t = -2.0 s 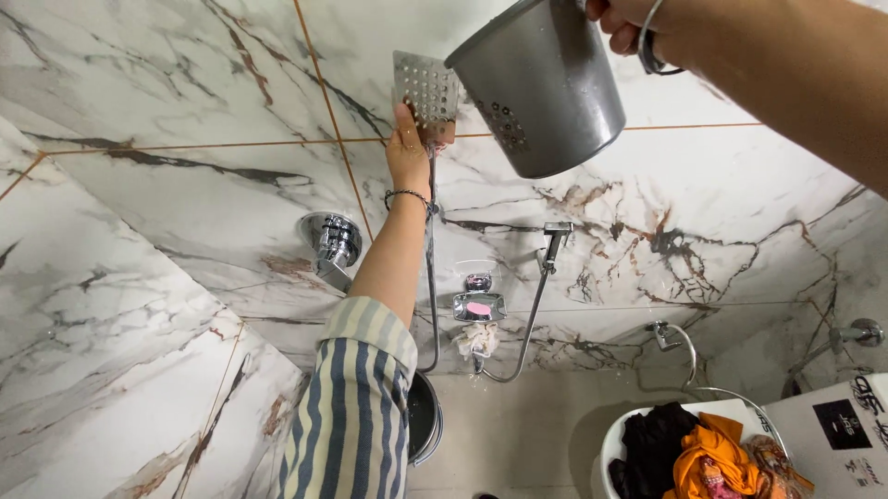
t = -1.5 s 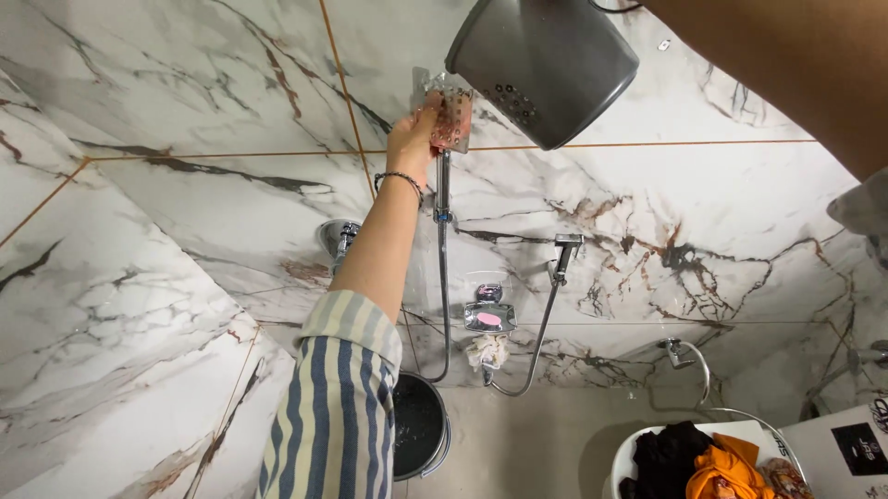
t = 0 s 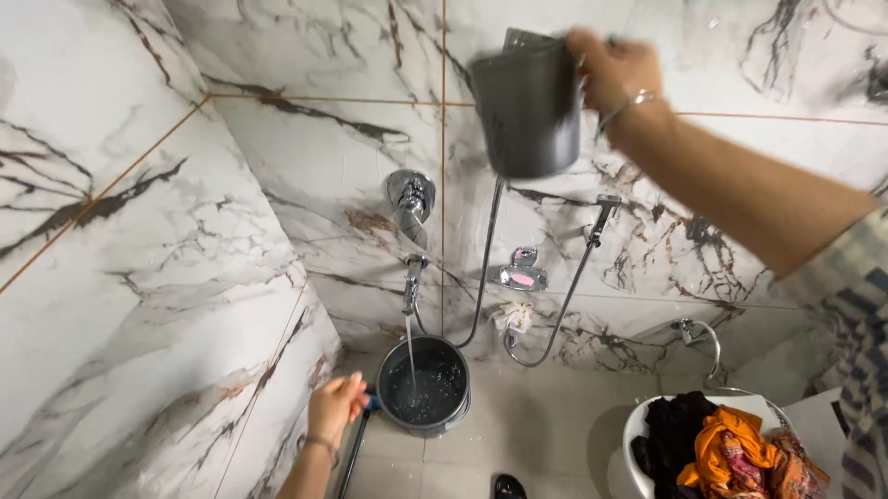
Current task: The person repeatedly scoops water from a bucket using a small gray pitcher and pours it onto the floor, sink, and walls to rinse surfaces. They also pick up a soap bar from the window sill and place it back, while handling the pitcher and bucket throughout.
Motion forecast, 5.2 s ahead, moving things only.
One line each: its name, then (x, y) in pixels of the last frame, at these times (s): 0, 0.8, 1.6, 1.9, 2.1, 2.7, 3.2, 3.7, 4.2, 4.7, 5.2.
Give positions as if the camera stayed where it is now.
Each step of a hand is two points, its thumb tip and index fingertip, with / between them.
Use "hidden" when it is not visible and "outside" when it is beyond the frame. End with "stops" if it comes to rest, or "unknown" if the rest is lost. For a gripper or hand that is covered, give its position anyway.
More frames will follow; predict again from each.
small gray plastic pitcher: (527, 108) (454, 28) (457, 250) (434, 255) (415, 328) (289, 274) (423, 373) (426, 374) (411, 395) (399, 413) (228, 479)
left hand: (358, 377)/(364, 389) (364, 417)/(378, 428) (331, 476)/(343, 487) outside outside outside outside outside outside outside outside
right hand: (574, 28)/(580, 55) outside (445, 199)/(458, 221) (440, 237)/(453, 253) (397, 274)/(415, 295) (273, 238)/(296, 258) (421, 384)/(431, 378) (433, 395)/(431, 389) (423, 395)/(433, 388) (415, 402)/(424, 404) (222, 442)/(246, 433)

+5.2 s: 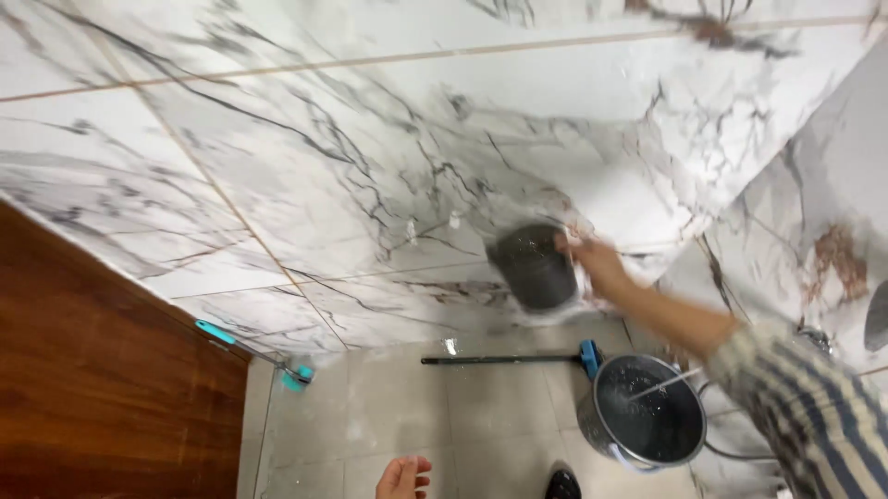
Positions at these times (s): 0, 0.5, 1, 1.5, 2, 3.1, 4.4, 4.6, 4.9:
small gray plastic pitcher: (534, 266) (520, 63) (493, 257) (443, 7) (484, 344) (437, 482) (361, 411) (443, 374) (319, 347)
brown wooden door: (104, 381) (104, 381) (104, 381) (104, 381) (104, 381) outside (115, 376) (113, 377) (91, 371)
left hand: (414, 455)/(423, 463) outside outside outside outside outside (221, 425)/(160, 444) (220, 427)/(162, 444) (229, 453)/(188, 468)
right hand: (561, 247)/(568, 262) (563, 8)/(562, 33) (491, 196)/(505, 209) outside (508, 296)/(529, 309) (470, 464)/(485, 482) (384, 394)/(393, 405) (426, 371)/(442, 372) (271, 396)/(295, 375)

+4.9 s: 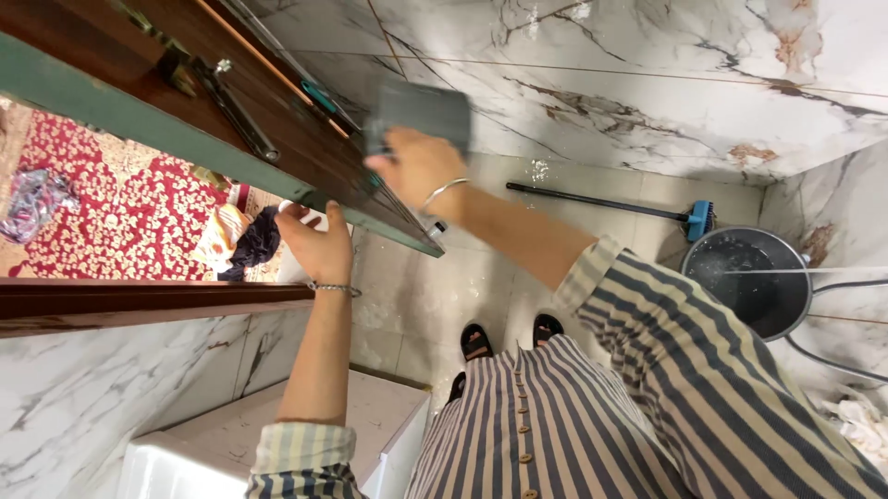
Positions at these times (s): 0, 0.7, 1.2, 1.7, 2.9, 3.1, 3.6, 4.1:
small gray plastic pitcher: (420, 122) (710, 292) (753, 301) (725, 279) (488, 234) (464, 189) (410, 173) (514, 333)
brown wooden door: (215, 97) (337, 147) (337, 147) (337, 147) (226, 104) (221, 101) (238, 113) (341, 167)
left hand: (334, 203)/(302, 205) (497, 274)/(488, 276) (581, 288)/(574, 290) (550, 287)/(546, 289) (322, 222)/(323, 213) (340, 220)/(331, 210) (348, 241)/(325, 222) (430, 396)/(428, 383)
right hand: (371, 160)/(394, 147) (711, 290)/(727, 303) (719, 310)/(738, 308) (732, 299)/(744, 301) (498, 231)/(516, 233) (446, 199)/(462, 186) (446, 179)/(451, 178) (540, 321)/(548, 319)

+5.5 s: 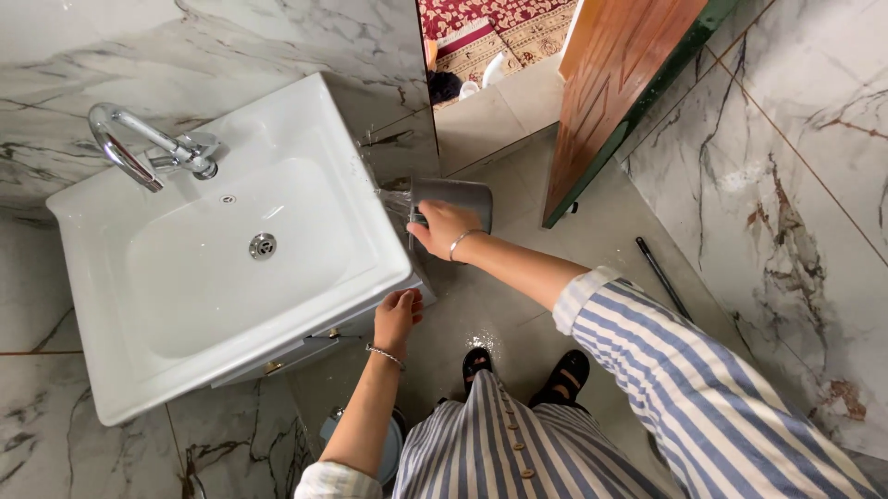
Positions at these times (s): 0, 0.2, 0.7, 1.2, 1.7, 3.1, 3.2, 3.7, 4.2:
small gray plastic pitcher: (451, 211) (442, 228) (462, 204) (488, 205) (550, 240) (712, 436) (720, 444) (700, 380) (517, 221)
brown wooden door: (624, 83) (624, 83) (678, 4) (611, 29) (643, 198) stops
left hand: (408, 291)/(418, 292) (413, 249)/(446, 276) (449, 235)/(461, 242) (471, 230)/(482, 238) (528, 266)/(532, 277) (646, 356)/(640, 363) (643, 354)/(638, 360) (579, 315)/(581, 322) (436, 272)/(437, 274)
right hand: (412, 225)/(428, 215) (454, 226)/(463, 220) (621, 62)/(706, 54) (606, 71)/(641, 47) (563, 272)/(558, 298) (712, 443)/(713, 457) (723, 457)/(726, 471) (721, 406)/(717, 407) (548, 208)/(550, 217)

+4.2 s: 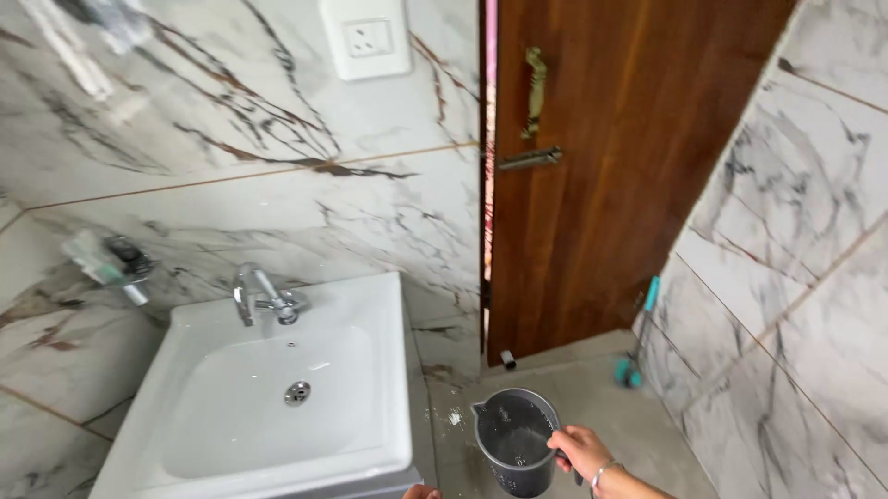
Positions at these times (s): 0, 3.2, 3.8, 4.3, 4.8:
small gray plastic pitcher: (518, 439) (360, 30) (528, 361) (325, 142) (462, 420)
left hand: (429, 470)/(430, 473) (459, 450)/(461, 453) outside outside outside
right hand: (550, 436)/(552, 447) outside (494, 331)/(512, 334) (285, 66)/(309, 85) (422, 402)/(434, 393)

